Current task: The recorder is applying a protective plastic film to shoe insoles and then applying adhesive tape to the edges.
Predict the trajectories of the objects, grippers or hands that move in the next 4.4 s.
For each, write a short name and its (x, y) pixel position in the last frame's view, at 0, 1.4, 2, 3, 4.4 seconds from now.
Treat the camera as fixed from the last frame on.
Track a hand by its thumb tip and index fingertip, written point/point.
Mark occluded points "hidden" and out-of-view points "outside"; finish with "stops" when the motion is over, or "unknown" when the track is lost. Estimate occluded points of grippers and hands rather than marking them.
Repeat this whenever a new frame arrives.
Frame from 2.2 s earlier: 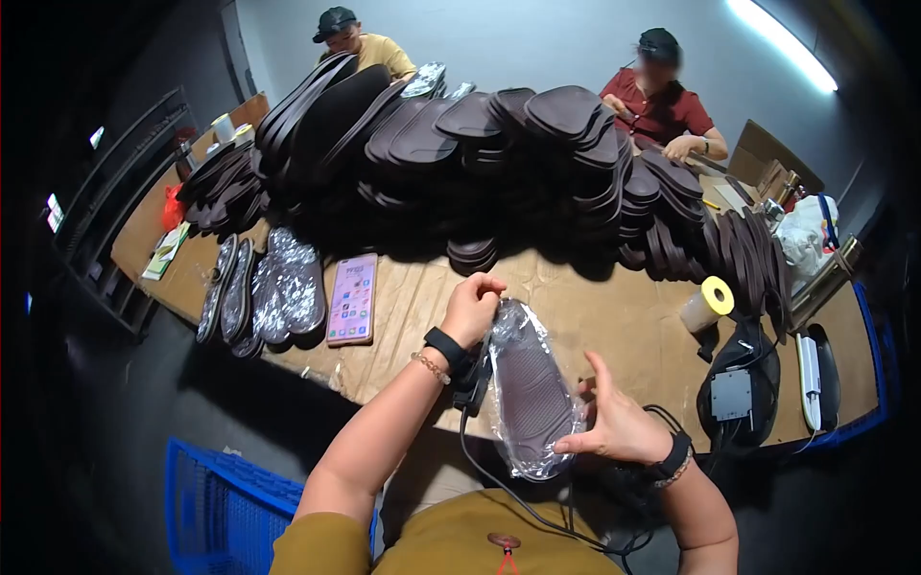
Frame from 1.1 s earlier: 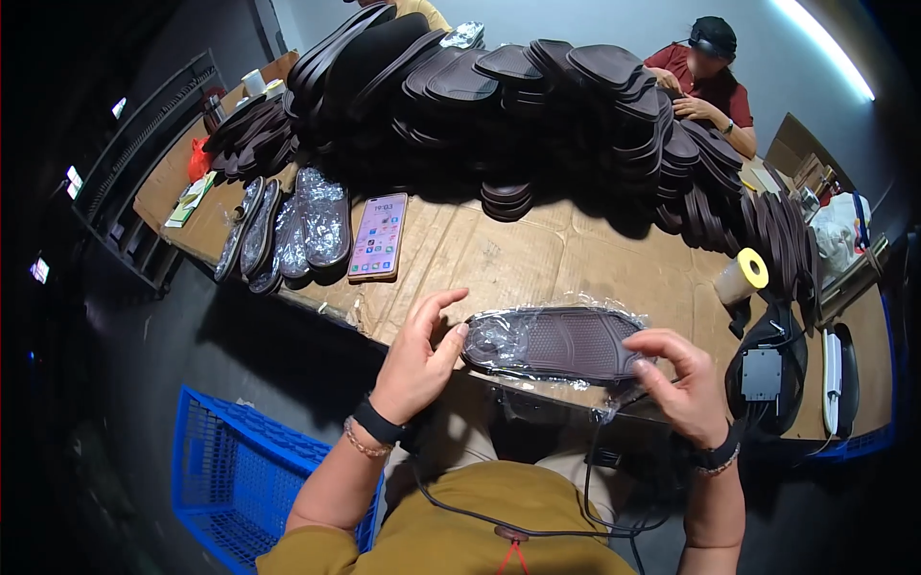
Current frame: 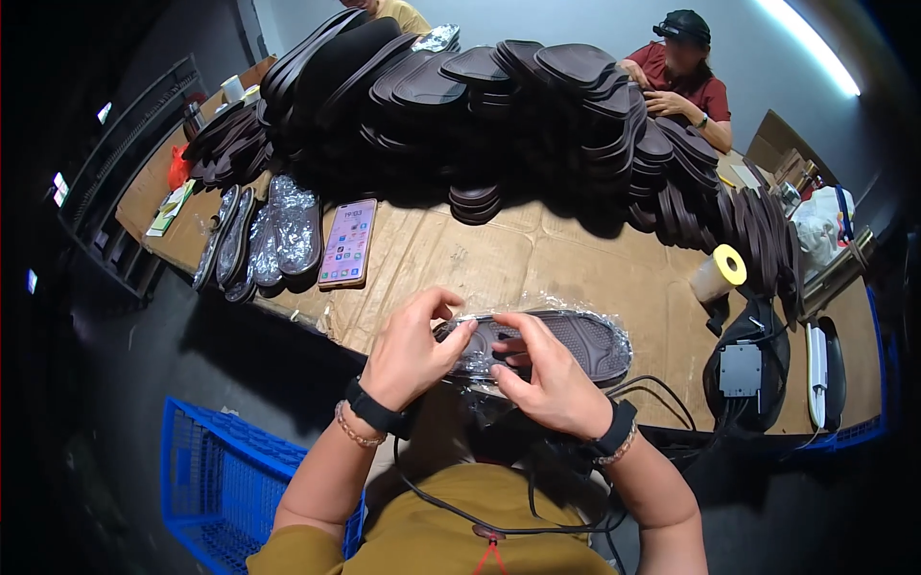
dark brown insole in clear plastic film: (554, 342) (527, 349) (513, 352) (530, 350) (536, 343)
left hand: (468, 323)/(453, 303) (468, 334)/(471, 322) (445, 319)/(454, 308) (443, 276)/(440, 276) (455, 289)/(456, 265)
right hand: (495, 375)/(495, 315) (488, 348)/(497, 336) (496, 335)/(500, 345) (498, 329)/(499, 343) (473, 363)/(473, 357)

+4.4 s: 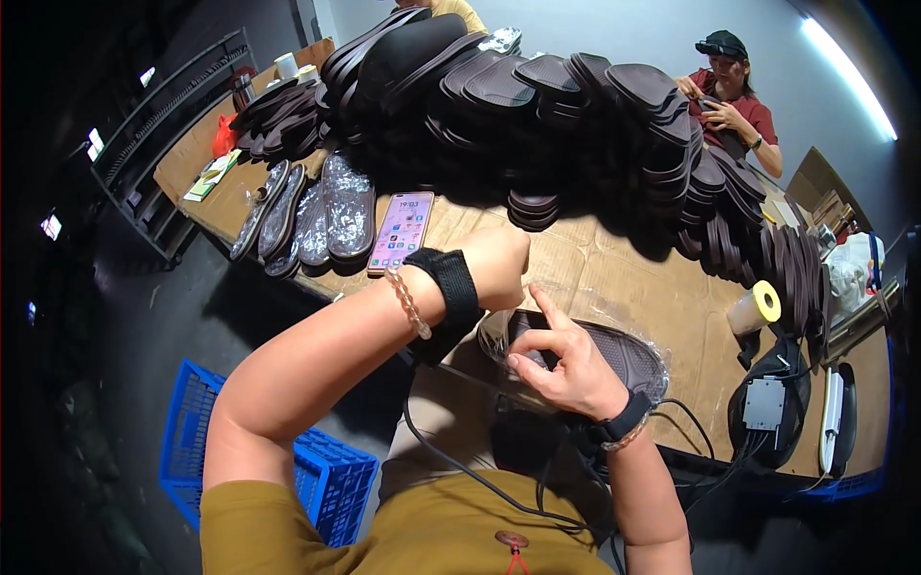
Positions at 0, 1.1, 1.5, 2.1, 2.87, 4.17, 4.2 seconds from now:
dark brown insole in clear plastic film: (578, 355) (567, 359) stops
left hand: (505, 292)/(508, 269) (524, 335)/(523, 324) (525, 320)/(518, 312) (551, 314)/(542, 305) (553, 308)/(545, 300) stops
right hand: (516, 367)/(516, 362) (549, 333)/(549, 339) (563, 328)/(559, 338) (561, 348)/(584, 330) (528, 397)/(542, 379) (513, 401)/(530, 385) (519, 397)/(529, 382)

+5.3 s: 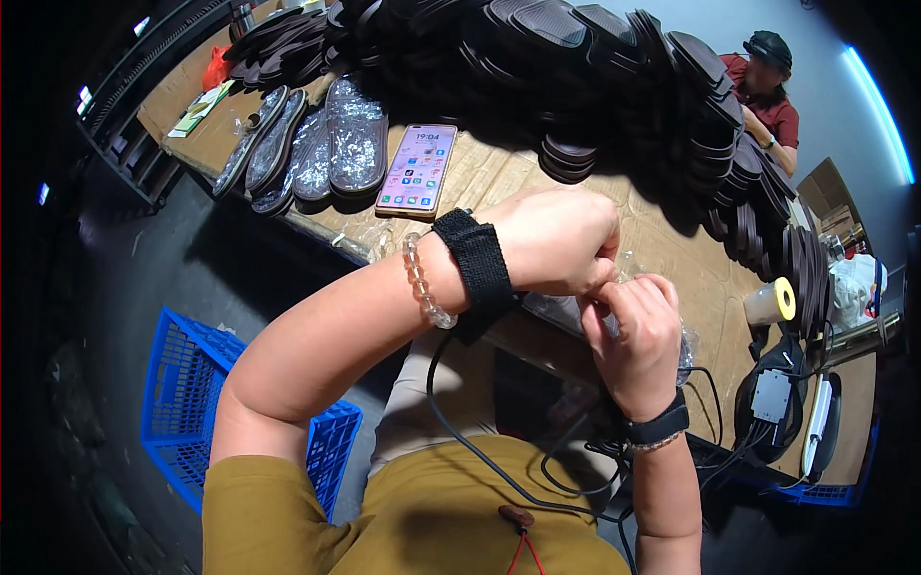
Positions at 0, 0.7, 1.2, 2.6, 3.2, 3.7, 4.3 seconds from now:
dark brown insole in clear plastic film: (587, 319) (585, 301) (594, 308) (611, 312) stops
left hand: (598, 271)/(585, 263) (562, 288)/(564, 258) (562, 259)/(559, 256) (555, 256)/(540, 250) (553, 257)/(538, 255) (551, 261)/(541, 252) (542, 267)/(530, 257)
right hand: (586, 304)/(598, 300) (587, 290)/(600, 290) (619, 372)/(647, 333) (708, 416)/(734, 368) (700, 415)/(718, 381) (711, 360)/(700, 327) (704, 354)/(690, 331)

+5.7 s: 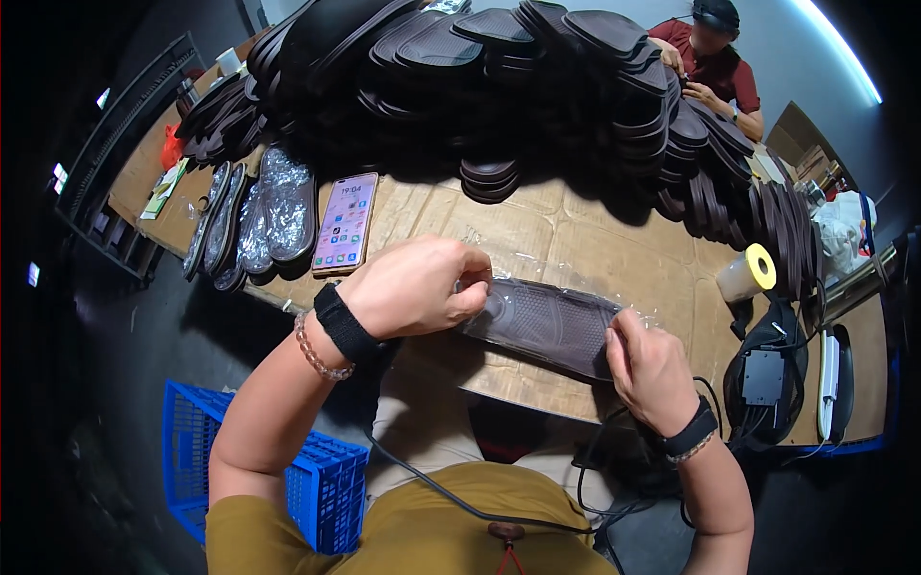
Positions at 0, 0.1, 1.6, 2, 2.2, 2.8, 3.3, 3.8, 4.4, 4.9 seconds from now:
dark brown insole in clear plastic film: (538, 322) (537, 323) (559, 321) (556, 320) (557, 320) (556, 315) (560, 312) (557, 307) (563, 307) (570, 311)
left hand: (481, 292)/(474, 289) (490, 294)/(477, 291) (613, 347)/(604, 337) (620, 334)/(601, 334) (618, 334)/(600, 338) (594, 366)/(603, 333) (632, 357)/(622, 343) (622, 373)/(616, 365) (630, 363)/(618, 353) (648, 331)/(619, 346)
right hand: (607, 336)/(617, 336) (607, 331)/(617, 331) (658, 356)/(644, 332) (616, 389)/(644, 353) (605, 388)/(633, 367) (658, 349)/(669, 347) (686, 318)/(678, 300) (652, 317)/(652, 307) (655, 360)/(661, 353) (632, 371)/(652, 346)

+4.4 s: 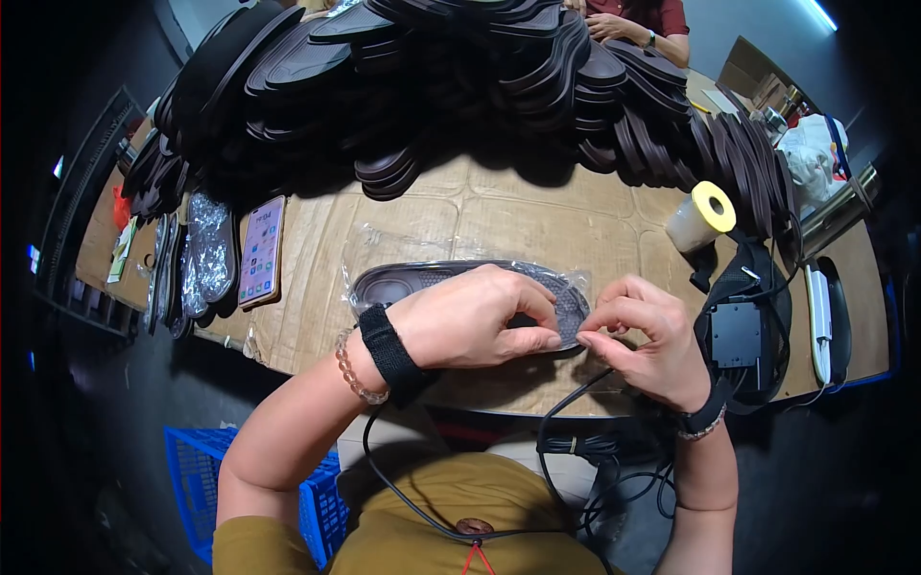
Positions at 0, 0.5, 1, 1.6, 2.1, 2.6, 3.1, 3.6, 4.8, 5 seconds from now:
dark brown insole in clear plastic film: (469, 296) (474, 299) (467, 300) (471, 302) (470, 306) (473, 302) (469, 305) (471, 308) (485, 311) (484, 311)
left hand: (555, 346)/(545, 335) (569, 308)/(544, 327) (567, 303)/(539, 300) (546, 317)/(528, 317) (549, 274)/(559, 289) (568, 264)/(580, 255) (597, 254)/(569, 230) (571, 269)/(574, 233) (551, 275)/(589, 235) (549, 274)/(586, 236)
right hand: (590, 337)/(594, 329) (560, 354)/(581, 323) (573, 347)/(582, 340) (581, 329)/(589, 320) (581, 328)/(588, 318) (578, 333)/(585, 321) (573, 340)/(582, 328) (568, 349)/(578, 338) (578, 305)/(587, 298) (575, 302)/(584, 295)

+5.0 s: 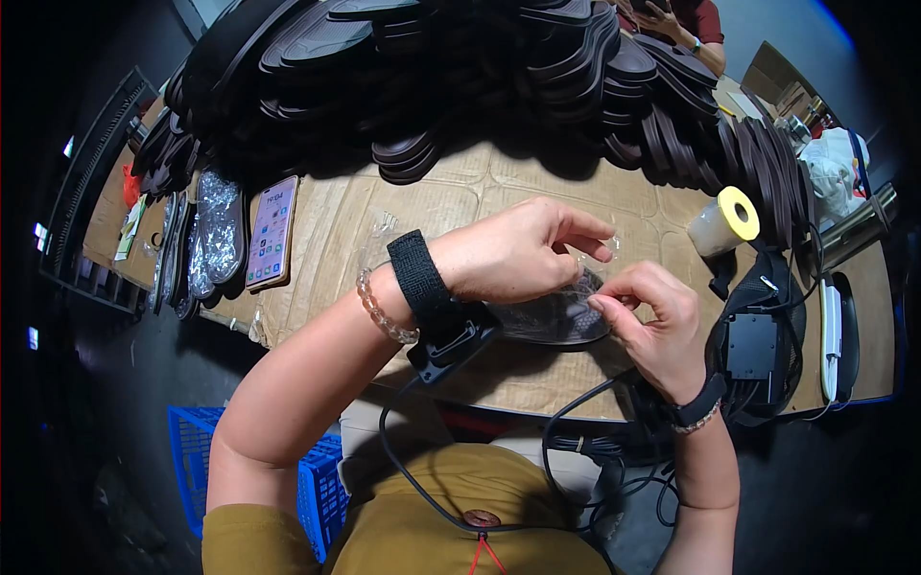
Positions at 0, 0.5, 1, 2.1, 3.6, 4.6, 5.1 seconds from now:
dark brown insole in clear plastic film: (501, 305) (505, 306) (503, 305) (493, 300) (488, 295) (497, 292) (484, 293)
left hand: (570, 270)/(609, 233) (586, 288)/(615, 233) (580, 268)/(611, 215) (560, 259)/(588, 212) (385, 220)/(370, 177) (405, 231)/(402, 227) (403, 225)/(402, 228)
right hand: (595, 301)/(604, 295) (595, 293)/(601, 290) (596, 342)/(603, 329) outside (575, 318)/(563, 295) (414, 311)/(418, 285) (595, 230)/(606, 177)

